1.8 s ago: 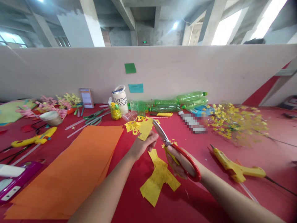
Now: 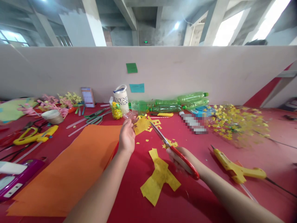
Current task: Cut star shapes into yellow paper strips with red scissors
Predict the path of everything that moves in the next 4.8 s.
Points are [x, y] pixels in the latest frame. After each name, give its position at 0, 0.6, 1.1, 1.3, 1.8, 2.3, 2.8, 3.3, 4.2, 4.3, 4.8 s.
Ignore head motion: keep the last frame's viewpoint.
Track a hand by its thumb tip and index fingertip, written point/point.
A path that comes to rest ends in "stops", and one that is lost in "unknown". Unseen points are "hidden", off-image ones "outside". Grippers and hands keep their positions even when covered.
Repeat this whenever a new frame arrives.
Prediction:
small yellow paper strip: [142, 125] [144, 135] [148, 136] [149, 137] [148, 137] [152, 128] [145, 123] [137, 127] [136, 125] stops
left hand: [132, 120]/[135, 118] [147, 128]/[146, 126] [150, 129]/[150, 128] [150, 129]/[150, 128] [149, 129]/[149, 128] [157, 138]/[155, 136] [142, 122]/[150, 127] [147, 125]/[149, 129] [146, 127]/[147, 132] stops
right hand: [165, 151]/[176, 163] [164, 155]/[172, 164] [164, 152]/[171, 165] [163, 153]/[172, 166] [163, 154]/[174, 166] [170, 144]/[174, 162] [162, 152]/[173, 163] [163, 155]/[172, 164] stops

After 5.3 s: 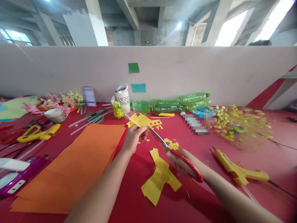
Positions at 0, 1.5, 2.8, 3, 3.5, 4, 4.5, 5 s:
small yellow paper strip: [140, 120] [140, 128] [142, 116] [142, 116] [145, 117] [146, 118] stops
left hand: [146, 127]/[146, 132] [149, 127]/[151, 136] [148, 125]/[148, 129] [145, 126]/[145, 130] [146, 127]/[146, 131] [145, 129]/[145, 133] stops

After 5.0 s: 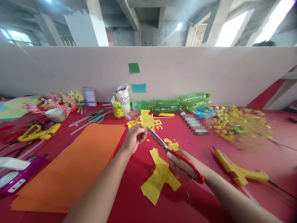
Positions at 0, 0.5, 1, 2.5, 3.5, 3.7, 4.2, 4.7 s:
small yellow paper strip: [147, 120] [148, 121] [148, 121] [148, 118] [154, 127] [154, 128] [156, 129] [156, 130]

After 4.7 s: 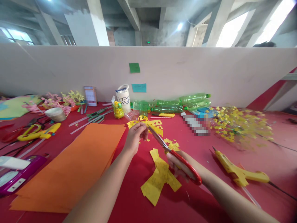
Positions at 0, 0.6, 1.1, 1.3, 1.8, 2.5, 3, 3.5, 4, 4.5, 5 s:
red-handled scissors: [170, 151] [171, 151] [171, 151] [171, 150] [171, 151] [170, 151] [174, 147] [183, 140] [187, 138] [181, 141] [175, 149]
small yellow paper strip: [156, 130] [156, 133] [155, 133] [156, 126] [155, 121] [155, 121] [152, 130] [169, 139] [173, 137] [168, 141] [147, 126]
left hand: [146, 126]/[146, 129] [146, 126]/[146, 129] [146, 126]/[146, 129] [147, 127]/[146, 130] [148, 129]/[149, 130] [149, 129]/[149, 132] [149, 128]/[148, 131] [164, 145]/[162, 147] [162, 149]/[163, 149] [165, 141]/[167, 141] [151, 129]/[149, 131]
right hand: [166, 153]/[174, 168] [166, 153]/[174, 168] [165, 153]/[175, 167] [166, 153]/[174, 167] [166, 153]/[173, 168] [164, 152]/[173, 168] [167, 148]/[173, 163] [172, 145]/[185, 161] [175, 143]/[186, 158] [172, 147]/[179, 157] [166, 153]/[178, 158]

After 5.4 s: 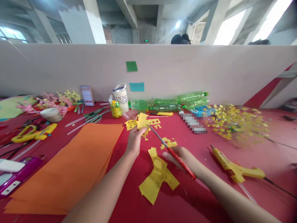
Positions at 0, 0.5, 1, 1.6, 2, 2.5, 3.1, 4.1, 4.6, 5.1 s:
small yellow paper strip: [143, 123] [142, 123] [143, 123] [142, 123] [142, 123] [141, 124] [143, 125] [143, 121] [146, 117] [147, 119]
left hand: [147, 128]/[146, 127] [147, 127]/[147, 126] [148, 127]/[147, 127] [147, 127]/[146, 127] [146, 128]/[147, 128] [147, 127]/[147, 128] [149, 128]/[149, 131] [144, 125]/[143, 126] [138, 122]/[140, 125] [145, 125]/[147, 128]
right hand: [163, 157]/[176, 161] [164, 153]/[171, 163] [163, 154]/[171, 163] [163, 153]/[173, 164] [163, 153]/[173, 164] [163, 152]/[169, 164] [163, 149]/[169, 165] [162, 154]/[170, 164] [167, 146]/[172, 162] [161, 152]/[171, 164]

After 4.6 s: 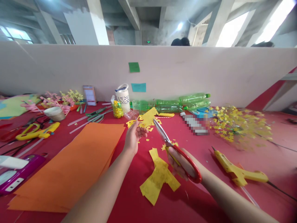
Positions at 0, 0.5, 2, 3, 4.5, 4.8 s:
left hand: [140, 122]/[142, 126] [147, 125]/[149, 129] [147, 127]/[147, 130] [148, 127]/[147, 128] [146, 126]/[144, 130] [152, 128]/[152, 132]
right hand: [169, 147]/[173, 163] [163, 153]/[172, 165] [163, 155]/[173, 169] [163, 154]/[171, 166] [163, 153]/[174, 165] [165, 150]/[173, 164]

